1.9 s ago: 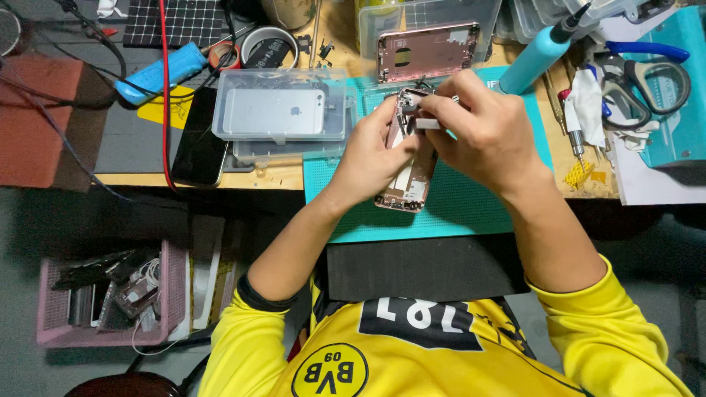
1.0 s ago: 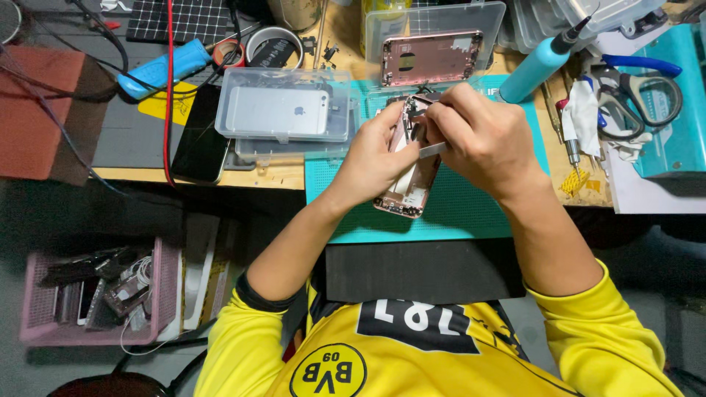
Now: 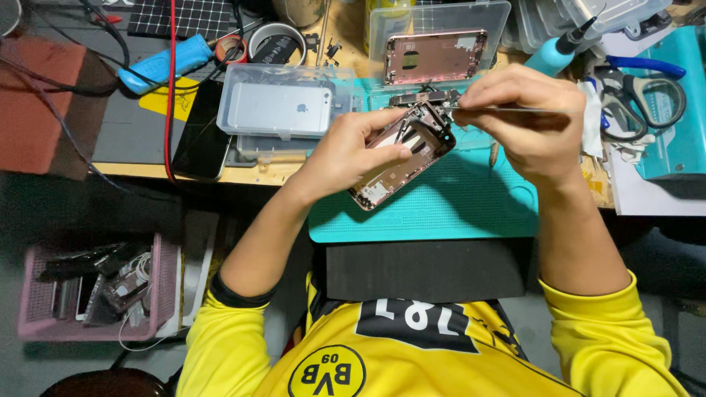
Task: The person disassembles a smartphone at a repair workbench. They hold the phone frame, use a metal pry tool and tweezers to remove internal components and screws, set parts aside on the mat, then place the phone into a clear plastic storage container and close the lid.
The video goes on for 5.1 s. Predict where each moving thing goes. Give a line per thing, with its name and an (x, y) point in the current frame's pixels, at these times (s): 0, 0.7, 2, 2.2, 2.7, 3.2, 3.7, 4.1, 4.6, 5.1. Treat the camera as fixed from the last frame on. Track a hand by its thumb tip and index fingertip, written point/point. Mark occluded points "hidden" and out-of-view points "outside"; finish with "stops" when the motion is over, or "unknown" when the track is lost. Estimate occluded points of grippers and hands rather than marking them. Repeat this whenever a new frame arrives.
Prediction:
rose gold phone housing with white adhesive strips: (403, 156) (399, 156) (392, 106) (392, 95) (417, 83) (411, 96) (432, 78) (457, 71) (445, 86) (447, 91)
silver metal tweezers: (507, 109) (504, 99) (514, 95) (484, 100) (486, 106) (546, 63) (534, 136) (537, 142) (542, 153) (551, 169)
brass precision screwdriver: (494, 147) (494, 147) (494, 147) (494, 147) (494, 147) (494, 147) (494, 147) (494, 147) (504, 127) (523, 119)
left hand: (407, 153)/(417, 117) (404, 155)/(417, 113) (389, 101)/(378, 51) (377, 100)/(375, 53) (405, 104)/(384, 40) (402, 96)/(417, 91) (406, 71)/(422, 76) (433, 105)/(435, 73) (443, 100)/(443, 78) (439, 106)/(443, 75)
right hand: (467, 111)/(470, 101) (460, 115)/(460, 107) (515, 99)/(517, 100) (487, 105)/(488, 104) (459, 115)/(457, 116) (531, 84)/(520, 86) (530, 128)/(544, 123) (505, 140)/(517, 126) (496, 146)/(512, 139) (517, 118)/(532, 109)

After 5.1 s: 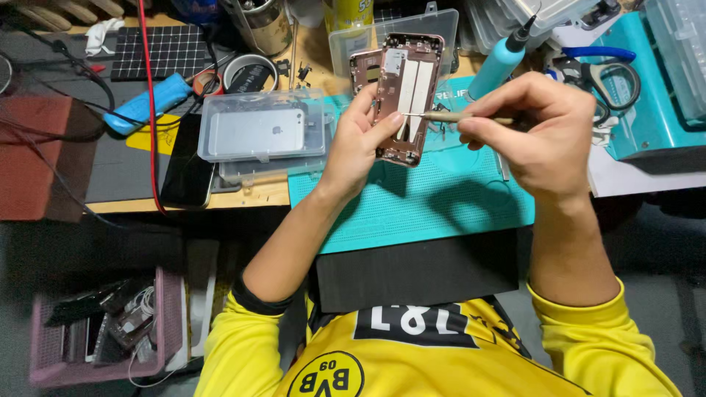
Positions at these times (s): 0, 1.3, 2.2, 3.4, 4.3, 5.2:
rose gold phone housing with white adhesive strips: (406, 99) (413, 123) (407, 127) (403, 123) (405, 124) (390, 114)
brass precision screwdriver: (469, 118) (445, 113) (442, 115) (442, 114) (441, 112) (447, 118)
left hand: (400, 114)/(401, 85) (387, 111)/(400, 107) (413, 139)/(391, 86) (410, 136)/(390, 84) (412, 135)/(392, 84) (392, 120)/(388, 98)
right hand: (465, 118)/(478, 108) (430, 113)/(439, 106) (423, 112)/(429, 103) (415, 116)/(421, 100) (422, 112)/(423, 90) (430, 119)/(433, 109)

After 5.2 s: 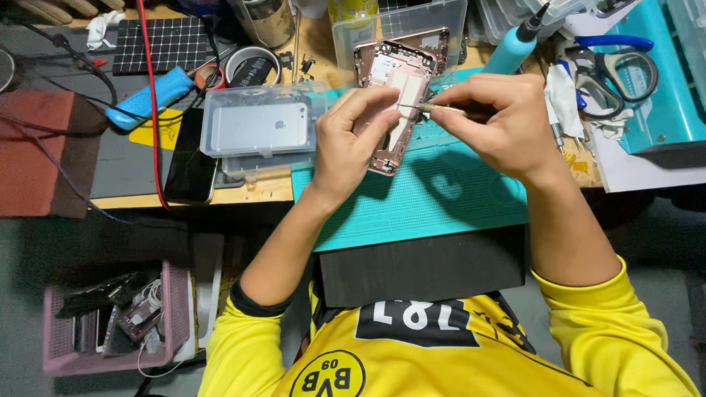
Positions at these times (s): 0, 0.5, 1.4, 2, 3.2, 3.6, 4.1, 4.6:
rose gold phone housing with white adhesive strips: (395, 108) (393, 101) (432, 92) (412, 105) (414, 107) (411, 109) (412, 107) (407, 104)
brass precision screwdriver: (455, 111) (486, 66) (487, 66) (433, 112) stops
left hand: (397, 114)/(393, 92) (386, 99)/(381, 96) (405, 98)/(413, 76) (387, 104)/(399, 82) (396, 118)/(397, 79) (400, 126)/(387, 77) stops
right hand: (437, 113)/(439, 103) (456, 68)/(463, 78) (464, 72)/(468, 94) (430, 121)/(419, 98) (417, 115)/(424, 103) (410, 117)/(418, 104) (411, 115)/(420, 107) (411, 114)/(411, 100)

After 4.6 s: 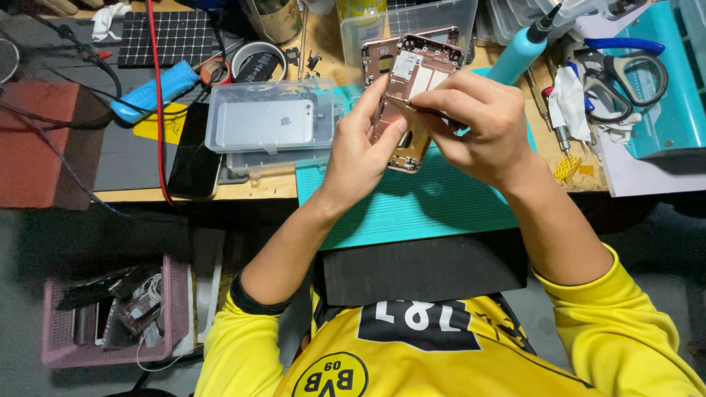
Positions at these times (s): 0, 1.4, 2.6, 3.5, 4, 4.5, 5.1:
rose gold phone housing with white adhesive strips: (415, 104) (414, 99) (420, 90) (390, 64) (407, 60) (383, 56) (356, 68)
brass precision screwdriver: (441, 112) (441, 106) (449, 99) (504, 105) (502, 132) (500, 97) (439, 80)
left hand: (404, 122)/(395, 71) (402, 116)/(391, 67) (402, 105)/(403, 61) (375, 81)/(364, 28) (385, 82)/(391, 48) (367, 82)/(368, 49) (344, 87)/(338, 57)
right hand: (419, 114)/(420, 100) (419, 108)/(424, 91) (432, 103)/(431, 89) (476, 109)/(481, 98) (491, 140)/(484, 128) (491, 102)/(492, 96) (429, 83)/(432, 86)

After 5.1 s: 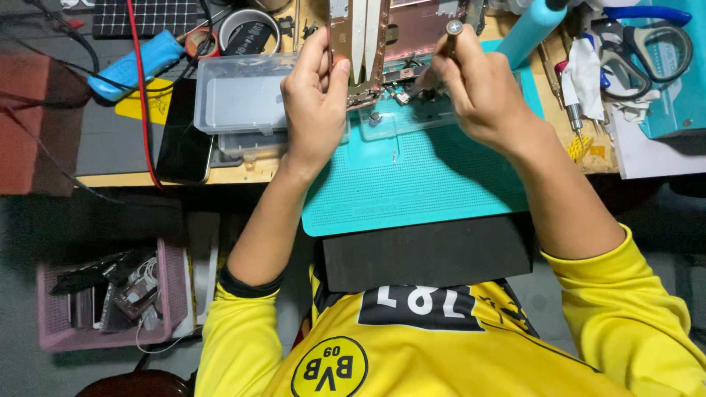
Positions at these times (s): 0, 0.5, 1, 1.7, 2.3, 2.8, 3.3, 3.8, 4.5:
rose gold phone housing with white adhesive strips: (359, 39) (358, 37) (373, 31) (377, 21) (432, 93) (412, 76) stops
brass precision screwdriver: (450, 53) (399, 141) (396, 160) (454, 57) outside (460, 86) (452, 92) stops
left hand: (345, 60)/(339, 26) (345, 58)/(341, 23) (361, 52)/(360, 17) (375, 43)/(369, 4) (402, 115)/(415, 66) (397, 84)/(403, 50) (398, 90)/(403, 52) (400, 89)/(407, 53) (401, 89)/(409, 52)
right hand: (439, 56)/(443, 59) (409, 146)/(396, 132) (402, 165)/(403, 157) (434, 66)/(437, 88) outside/(544, 9) (461, 98)/(475, 85) (443, 89)/(443, 78) stops

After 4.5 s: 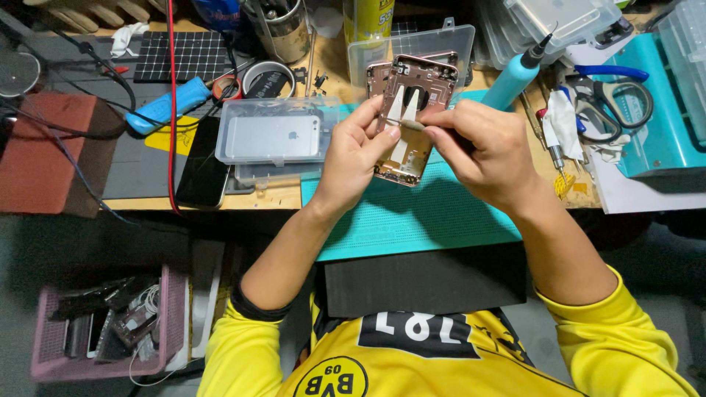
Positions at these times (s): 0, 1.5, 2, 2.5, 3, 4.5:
rose gold phone housing with white adhesive strips: (411, 120) (413, 117) (413, 116) (412, 116) (359, 95) (383, 98)
brass precision screwdriver: (439, 130) (443, 127) (442, 128) (443, 123) (491, 102) (506, 96)
left hand: (398, 128)/(405, 98) (400, 127)/(404, 94) (399, 126)/(401, 93) (398, 125)/(402, 95) (346, 99)/(355, 77) (365, 123)/(373, 92)
right hand: (430, 129)/(428, 119) (423, 129)/(426, 110) (420, 128)/(423, 112) (425, 127)/(424, 114) (483, 105)/(485, 95) (480, 95)/(474, 97)

